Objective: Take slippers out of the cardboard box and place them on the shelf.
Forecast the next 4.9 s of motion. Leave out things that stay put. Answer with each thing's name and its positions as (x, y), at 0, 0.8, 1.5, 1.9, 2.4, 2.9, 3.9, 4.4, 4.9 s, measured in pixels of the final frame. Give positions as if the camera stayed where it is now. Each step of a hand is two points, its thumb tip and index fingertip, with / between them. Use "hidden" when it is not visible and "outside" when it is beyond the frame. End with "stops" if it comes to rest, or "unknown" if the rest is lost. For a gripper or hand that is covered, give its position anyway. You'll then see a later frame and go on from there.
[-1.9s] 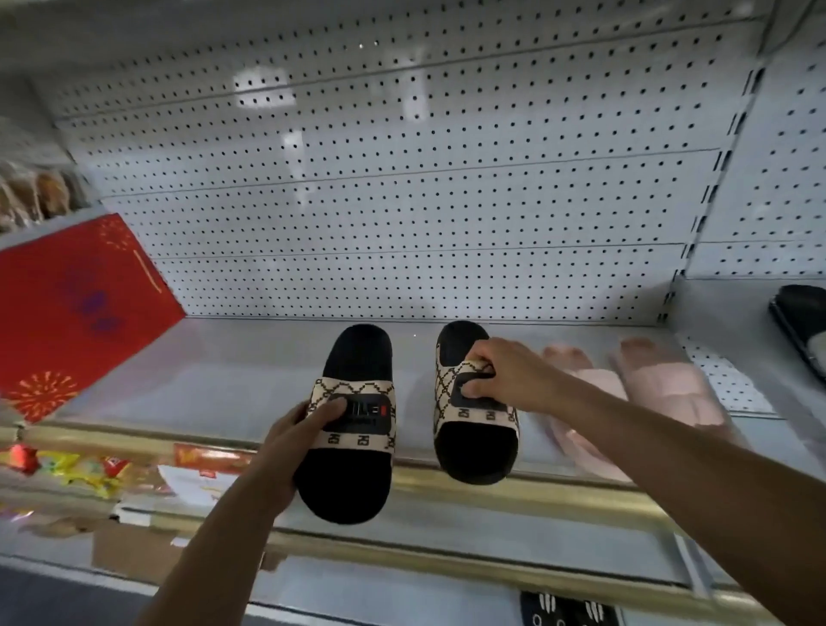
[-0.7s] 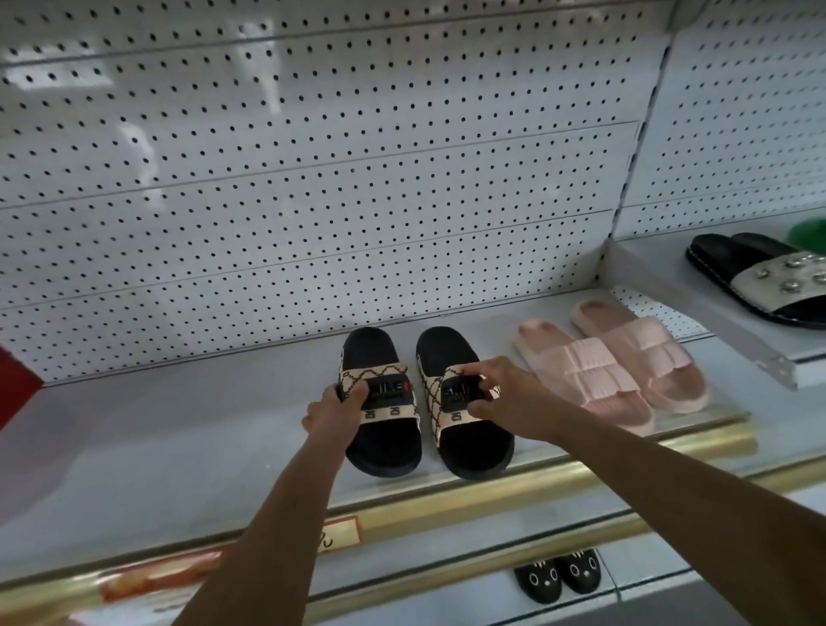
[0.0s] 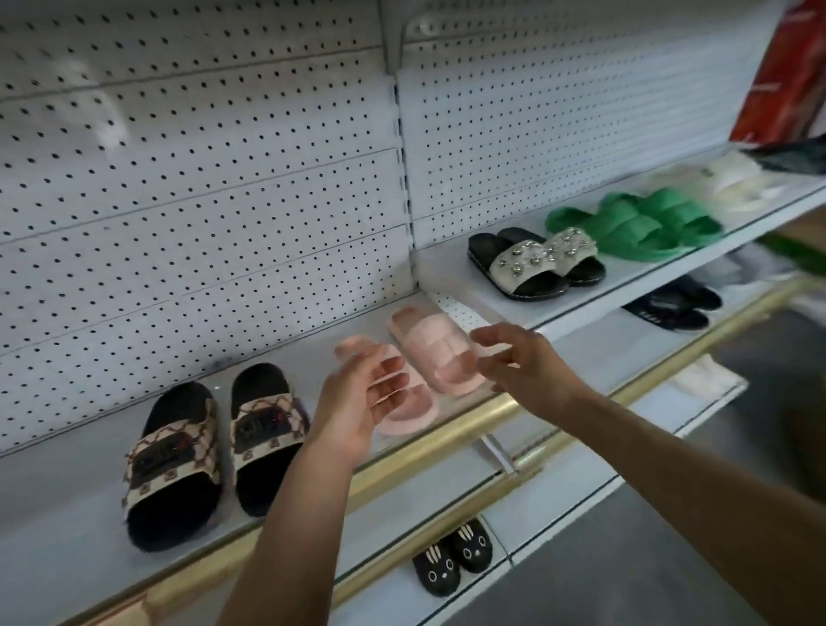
left hand: (389, 351)/(393, 353) outside outside outside outside outside outside outside outside
right hand: (476, 361)/(468, 336) outside outside outside outside outside outside outside outside

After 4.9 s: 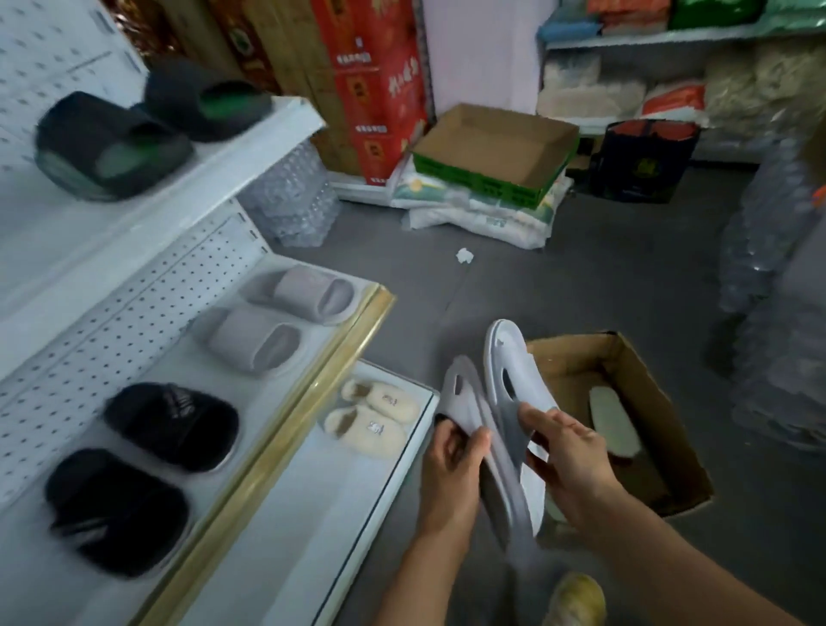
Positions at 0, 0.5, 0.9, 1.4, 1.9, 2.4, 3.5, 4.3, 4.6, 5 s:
light gray slide: (475, 432) outside outside outside outside outside outside outside hidden hidden
light gray slide: (519, 413) outside outside outside outside outside outside outside hidden hidden
left hand: (488, 430)/(480, 420) outside outside outside outside outside outside (242, 622)/(258, 607) (438, 517)/(442, 515) (511, 412)/(515, 413)
right hand: (518, 412)/(529, 426) outside outside outside outside outside outside outside/(392, 622) (576, 569)/(563, 561) (621, 470)/(609, 461)

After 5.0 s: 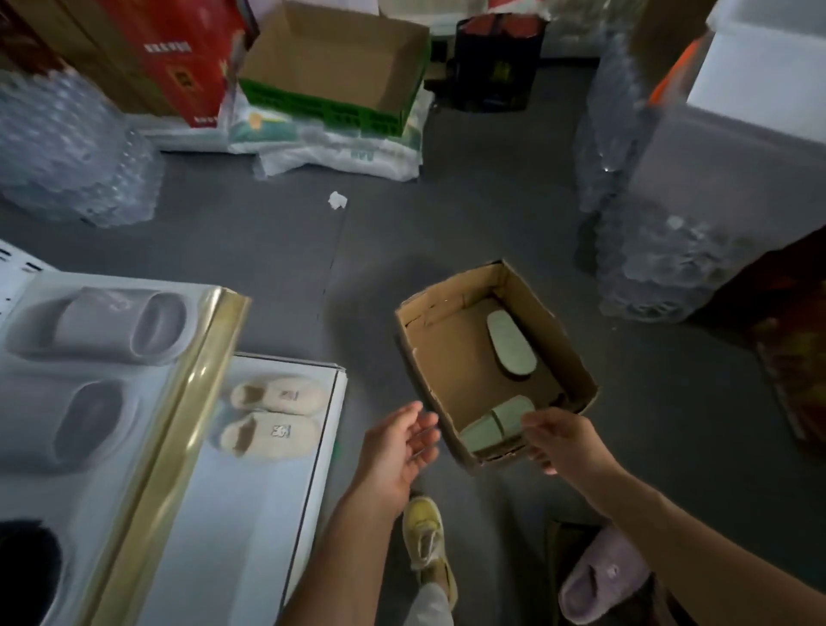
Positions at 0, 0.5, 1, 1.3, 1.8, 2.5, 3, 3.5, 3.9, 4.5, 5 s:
pale green ribbed slide: (496, 425) (496, 425) (496, 425) (505, 419) (493, 390) (433, 327) (419, 305) (380, 490) hidden hidden hidden
pale green ribbed slide: (511, 342) (511, 342) (511, 342) (512, 345) (519, 337) (516, 253) (454, 239) (431, 297) (346, 235) hidden hidden
left hand: (420, 409)/(424, 407) (472, 360)/(478, 365) (490, 393)/(488, 397) (509, 401)/(486, 408) (488, 376)/(480, 371) (443, 298)/(449, 287) (399, 192)/(414, 247) (323, 282)/(348, 334) unknown
right hand: (533, 432)/(521, 427) (555, 379)/(547, 375) (529, 360)/(543, 358) (518, 364)/(528, 366) (528, 349)/(534, 349) (546, 288)/(547, 275) (516, 298)/(503, 257) (600, 374)/(569, 388) outside/(468, 612) unknown

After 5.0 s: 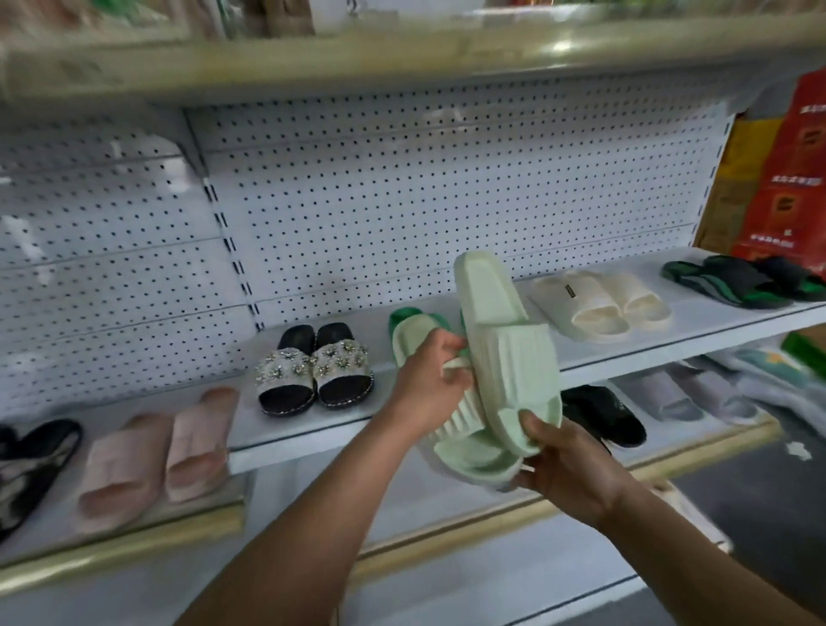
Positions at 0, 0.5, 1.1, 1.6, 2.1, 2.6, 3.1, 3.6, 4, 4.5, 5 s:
pale green ribbed slide: (452, 407) (344, 390) outside outside outside outside outside outside outside outside hidden
pale green ribbed slide: (508, 352) (399, 341) (133, 418) (28, 455) outside outside outside outside outside outside hidden
left hand: (469, 369)/(466, 345) (353, 424)/(338, 402) outside outside outside outside outside outside outside outside outside
right hand: (518, 425)/(493, 408) (400, 401)/(382, 395) (87, 485)/(104, 475) outside outside outside outside outside outside outside outside

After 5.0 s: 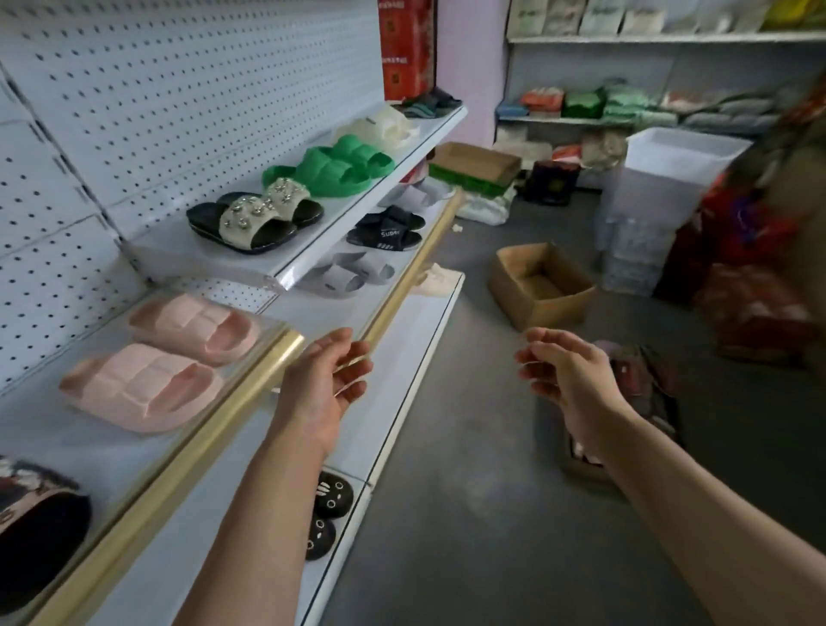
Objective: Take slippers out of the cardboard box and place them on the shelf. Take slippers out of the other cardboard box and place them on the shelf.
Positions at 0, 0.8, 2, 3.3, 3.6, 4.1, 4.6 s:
red fur-lined slipper: hidden hidden (652, 309) (633, 367) (638, 369) (603, 330) (528, 322)
red fur-lined slipper: hidden hidden (671, 303) (658, 372) (663, 369) (629, 333) (548, 313)
left hand: (352, 338)/(354, 331) (513, 189)/(516, 188) (615, 300)/(619, 301) (645, 368)/(632, 372) (647, 366)/(635, 371) (610, 324)/(595, 337) (532, 316)/(521, 331)
right hand: (535, 344)/(523, 335) (610, 221)/(604, 218) (660, 344)/(656, 344) (672, 371)/(668, 384) (669, 376)/(668, 381) (648, 334)/(638, 339) (564, 309)/(557, 322)

